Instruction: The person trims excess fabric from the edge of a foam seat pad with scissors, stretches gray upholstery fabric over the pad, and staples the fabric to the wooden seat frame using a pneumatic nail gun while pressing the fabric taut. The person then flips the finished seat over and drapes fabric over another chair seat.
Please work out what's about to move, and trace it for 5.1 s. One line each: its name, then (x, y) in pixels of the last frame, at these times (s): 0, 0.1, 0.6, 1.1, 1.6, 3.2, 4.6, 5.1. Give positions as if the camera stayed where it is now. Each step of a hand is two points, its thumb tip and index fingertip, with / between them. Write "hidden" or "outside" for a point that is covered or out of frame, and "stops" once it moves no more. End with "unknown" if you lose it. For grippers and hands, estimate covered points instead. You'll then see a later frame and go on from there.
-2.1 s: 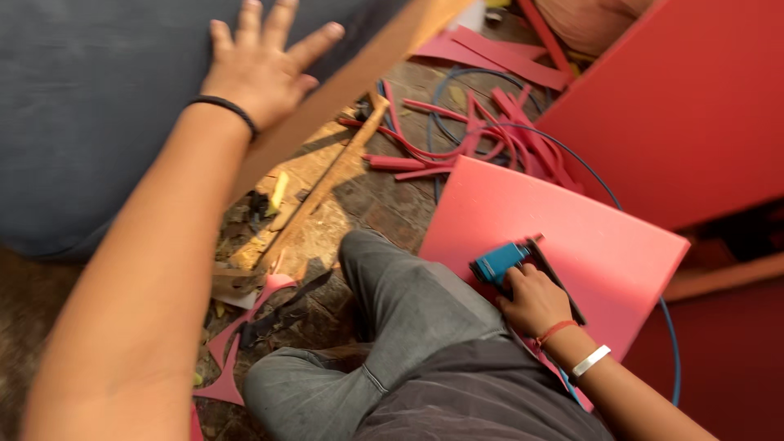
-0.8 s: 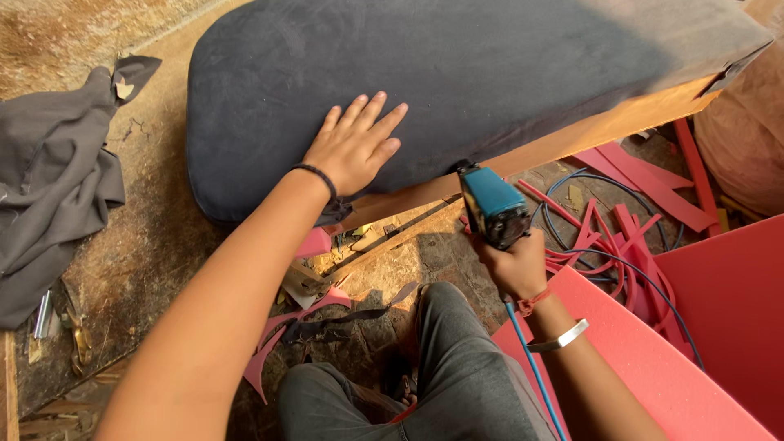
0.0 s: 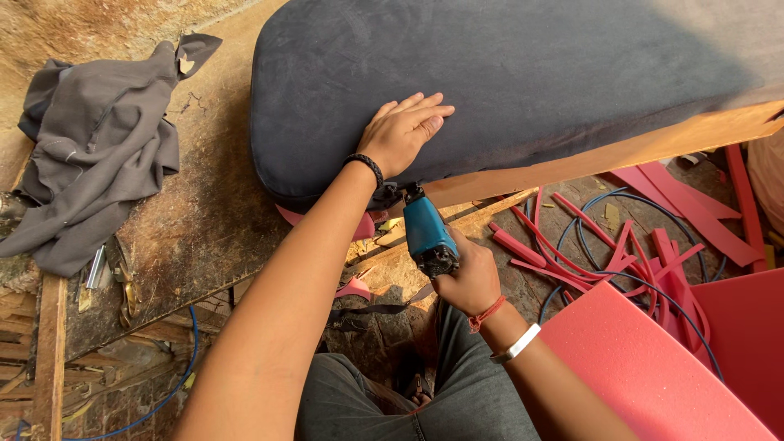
blue pneumatic staple gun: (429, 235) (442, 236) (533, 223) (602, 395) (572, 393) (595, 433) (716, 198) (618, 209)
left hand: (440, 117)/(449, 111) (439, 115)/(449, 112) (435, 118)/(443, 115) (443, 154)/(441, 114) (497, 137)/(490, 95) unknown
right hand: (441, 266)/(437, 230) (449, 263)/(447, 230) (512, 252)/(527, 243) (578, 412)/(612, 383) (648, 148)/(630, 148) outside/(576, 435) (640, 208)/(642, 199) (558, 225)/(563, 215)

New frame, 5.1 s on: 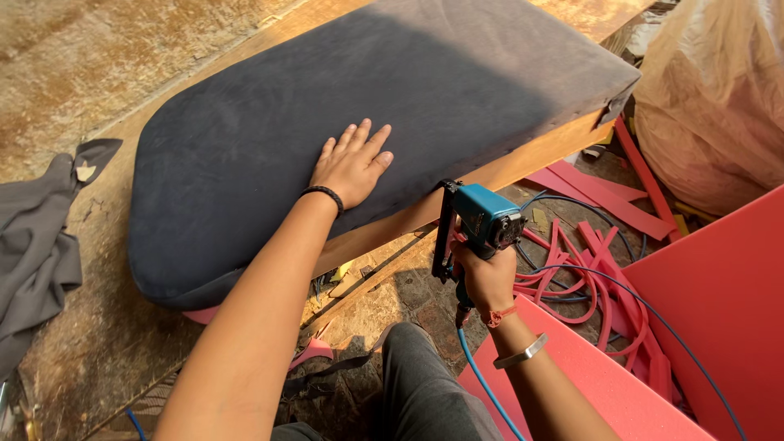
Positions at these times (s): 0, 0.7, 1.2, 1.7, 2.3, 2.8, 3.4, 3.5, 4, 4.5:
blue pneumatic staple gun: (479, 228) (435, 246) (480, 227) (538, 199) (581, 182) (617, 160) (517, 311) (489, 335) (347, 347) (365, 360)
left hand: (387, 155)/(384, 128) (364, 160)/(359, 138) (364, 160)/(360, 137) (361, 162)/(355, 138) (358, 165)/(352, 141) (356, 167)/(350, 143) (366, 179)/(354, 154) (378, 206)/(362, 172) (282, 433)/(310, 407) (278, 388)/(303, 362)
right hand: (456, 246)/(458, 237) (427, 264)/(429, 256) (472, 241)/(472, 231) (520, 210)/(519, 200) (558, 188)/(555, 189) (589, 161)/(585, 164) (508, 306)/(512, 308) (484, 326)/(490, 332) (376, 346)/(367, 349) (388, 342)/(370, 341)

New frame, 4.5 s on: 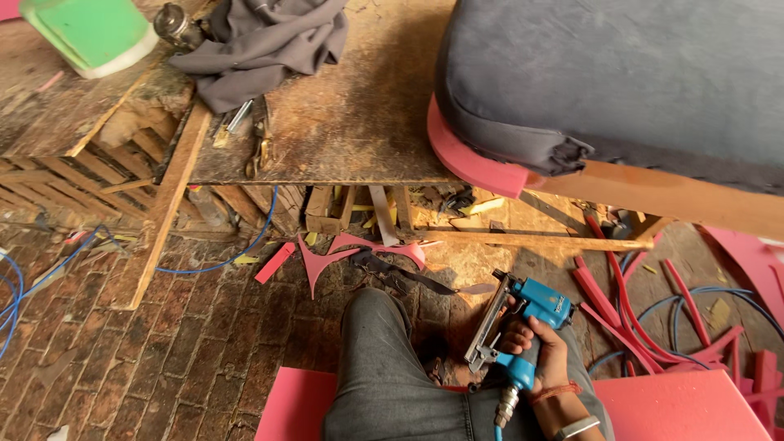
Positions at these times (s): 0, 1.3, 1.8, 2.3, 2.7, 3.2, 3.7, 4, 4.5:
blue pneumatic staple gun: (529, 321) (523, 316) (519, 298) (513, 306) (509, 312) (529, 321) stops
silver strip of staples: (239, 116) (239, 116) (239, 116) (243, 117) (344, 232) (492, 306) (495, 307) (482, 303) hidden
left hand: (565, 306)/(594, 300) (400, 295)/(397, 290) (251, 158)/(241, 149) (242, 127)/(234, 129) (332, 260)/(334, 265) (472, 318)/(472, 318) (472, 314)/(471, 311) (463, 312)/(461, 313) (484, 330)/(480, 323)
right hand: (532, 318)/(511, 302) (533, 323)/(505, 297) (525, 301)/(499, 283) unknown

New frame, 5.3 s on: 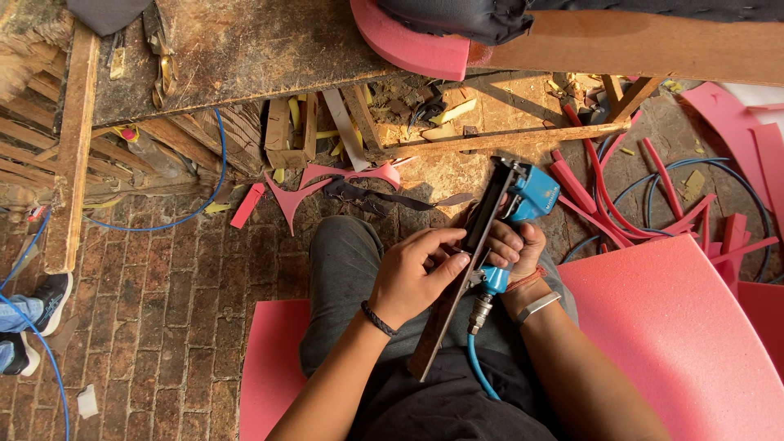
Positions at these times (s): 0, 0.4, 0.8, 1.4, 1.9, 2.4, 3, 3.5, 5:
blue pneumatic staple gun: (517, 211) (519, 210) (515, 209) (467, 218) (466, 217) (464, 217) (461, 218) (460, 219) (450, 229)
left hand: (462, 257)/(459, 231) (450, 287)/(446, 254) (423, 256)/(431, 242) (422, 228)/(447, 255) (422, 229)/(440, 243) (420, 229)/(439, 253) (417, 228)/(437, 261) (417, 227)/(439, 262) (413, 230)/(429, 261)
right hand: (527, 224)/(504, 203) (528, 223)/(502, 199) (520, 217)/(497, 192) (476, 218)/(444, 209) (483, 216)/(441, 212) (481, 214)/(439, 212) (478, 215)/(437, 214) (476, 214)/(437, 214) (466, 210)/(431, 226)

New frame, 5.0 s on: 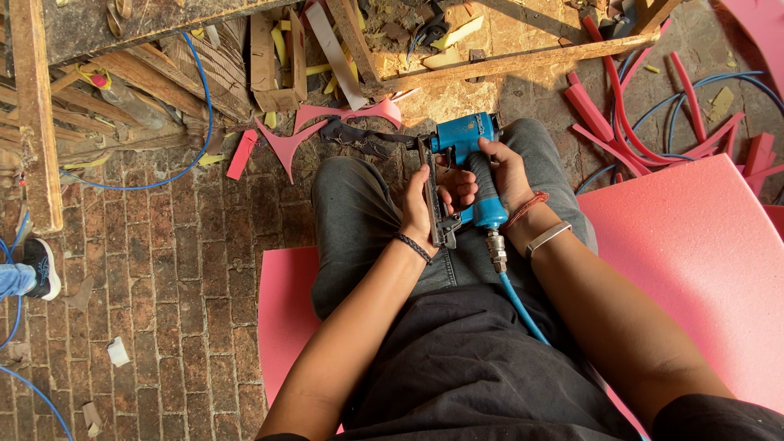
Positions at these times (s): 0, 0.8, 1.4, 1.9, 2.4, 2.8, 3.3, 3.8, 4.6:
blue pneumatic staple gun: (463, 159) (453, 175) (434, 184) (433, 182) (519, 146) (733, 307) (651, 345) hidden hidden
left hand: (423, 164)/(441, 196) (417, 175)/(446, 192) (402, 181)/(428, 198) (402, 179)/(432, 191) (427, 166)/(459, 190) (451, 185)/(465, 197) (453, 185)/(464, 194) (475, 136)/(491, 146) outside
right hand: (482, 137)/(442, 158) (454, 158)/(454, 176) (439, 173)/(433, 180) (438, 173)/(434, 179) (537, 156)/(526, 174) (692, 338)/(719, 307) (637, 348)/(650, 343) outside outside

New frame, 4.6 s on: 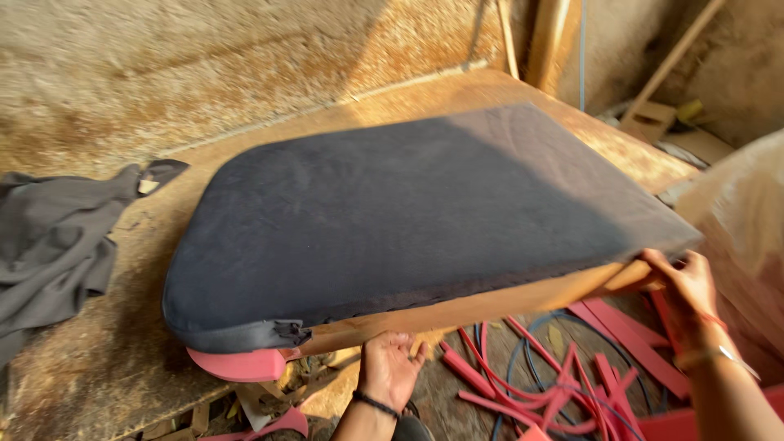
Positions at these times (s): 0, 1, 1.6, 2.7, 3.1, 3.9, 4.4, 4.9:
wooden seat with gray fabric and pink foam: (416, 227) (404, 157) (427, 222) (329, 214) (336, 212) (373, 214) (348, 230) (271, 251)
left hand: (398, 332)/(394, 328) (452, 180)/(424, 81) (403, 327)/(411, 293) (287, 292)/(264, 264) (273, 297)/(256, 276) (312, 245)/(303, 222) (431, 353)/(446, 330) outside/(176, 412)
right hand: (649, 251)/(659, 257) outside (605, 334)/(588, 316) (470, 211)/(481, 215) (504, 143)/(510, 159) (430, 362)/(452, 360) (465, 308)/(491, 282) (295, 427)/(291, 391)

